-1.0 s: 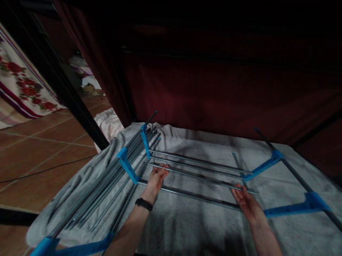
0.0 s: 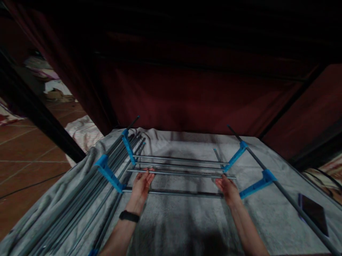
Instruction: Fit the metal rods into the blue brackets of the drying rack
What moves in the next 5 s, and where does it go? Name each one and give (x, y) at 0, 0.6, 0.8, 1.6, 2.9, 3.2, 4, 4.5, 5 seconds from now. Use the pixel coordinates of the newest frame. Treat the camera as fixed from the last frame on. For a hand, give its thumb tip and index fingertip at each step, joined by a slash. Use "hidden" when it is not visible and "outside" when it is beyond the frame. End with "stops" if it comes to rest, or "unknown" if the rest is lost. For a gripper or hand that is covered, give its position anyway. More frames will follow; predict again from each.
grey metal rod: (182, 174) (184, 174) (182, 172) (169, 165) (171, 162) (160, 156) (183, 129) (200, 158) (175, 173)
left hand: (150, 172)/(147, 171) (159, 167)/(154, 165) (164, 167)/(159, 165) (167, 162)/(163, 160) (152, 151)/(150, 148) (162, 154)/(158, 149) (174, 160)/(177, 153) (165, 168)/(175, 159) (158, 179)/(169, 171)
right hand: (221, 176)/(224, 177) (222, 183)/(225, 181) (220, 183)/(222, 180) (213, 184)/(216, 181) (216, 183)/(220, 183) (205, 182)/(207, 180) (192, 182)/(193, 180) (198, 180)/(200, 178) (202, 180)/(205, 179)

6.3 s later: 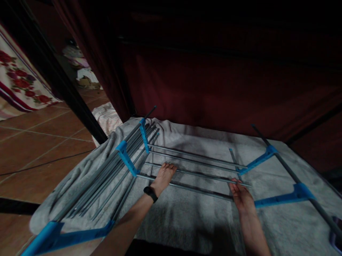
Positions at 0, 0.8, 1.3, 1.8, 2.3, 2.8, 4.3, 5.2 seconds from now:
grey metal rod: (195, 174) (193, 172) (191, 169) stops
left hand: (170, 171)/(177, 172) (165, 167)/(169, 165) (154, 162)/(154, 160) (155, 162)/(151, 157) (154, 157)/(152, 157) (153, 158)/(154, 158) (154, 160)/(157, 157) (155, 159)/(157, 158)
right hand: (236, 182)/(240, 184) (235, 178)/(241, 184) (238, 176)/(243, 185) (240, 176)/(241, 180) (236, 174)/(240, 180) (233, 178)/(237, 179) stops

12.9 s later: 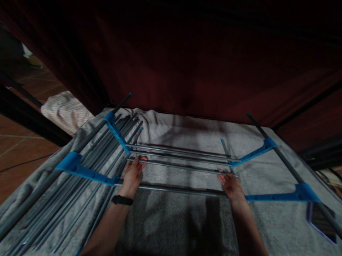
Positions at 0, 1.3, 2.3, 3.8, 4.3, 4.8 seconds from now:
grey metal rod: (182, 166) (181, 166) (180, 174) (185, 177) (184, 174) (183, 170)
left hand: (138, 158)/(140, 158) (140, 158)/(140, 157) (157, 169)/(155, 169) (134, 168)/(132, 166) (147, 165)/(143, 164) (163, 166)/(159, 162)
right hand: (225, 173)/(227, 172) (225, 172)/(227, 173) (229, 184)/(232, 183) (235, 186)/(237, 187) (235, 183)/(237, 187) (232, 186)/(235, 187)

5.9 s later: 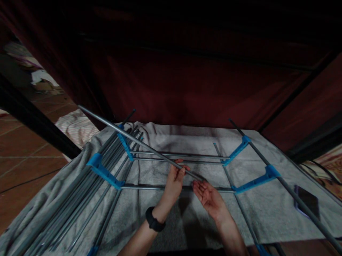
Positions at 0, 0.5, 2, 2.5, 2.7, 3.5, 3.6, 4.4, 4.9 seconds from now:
grey metal rod: (156, 153) (149, 118) (179, 173) (182, 175) (184, 174) (186, 174) (186, 174) (180, 172) (181, 172)
left hand: (187, 167)/(182, 162) (177, 160)/(174, 149) (163, 179)/(174, 172) (164, 179)/(173, 174) (163, 178)/(172, 173) (163, 177)/(169, 175) (162, 177)/(169, 175) (150, 173)/(156, 170) (146, 173)/(150, 170)
right hand: (201, 183)/(201, 182) (207, 186)/(207, 183) (217, 180)/(217, 178) (217, 180)/(219, 178) (219, 178)/(221, 178) (219, 178)/(223, 177) (219, 177)/(224, 178) (220, 176)/(224, 174) (223, 173)/(226, 173)

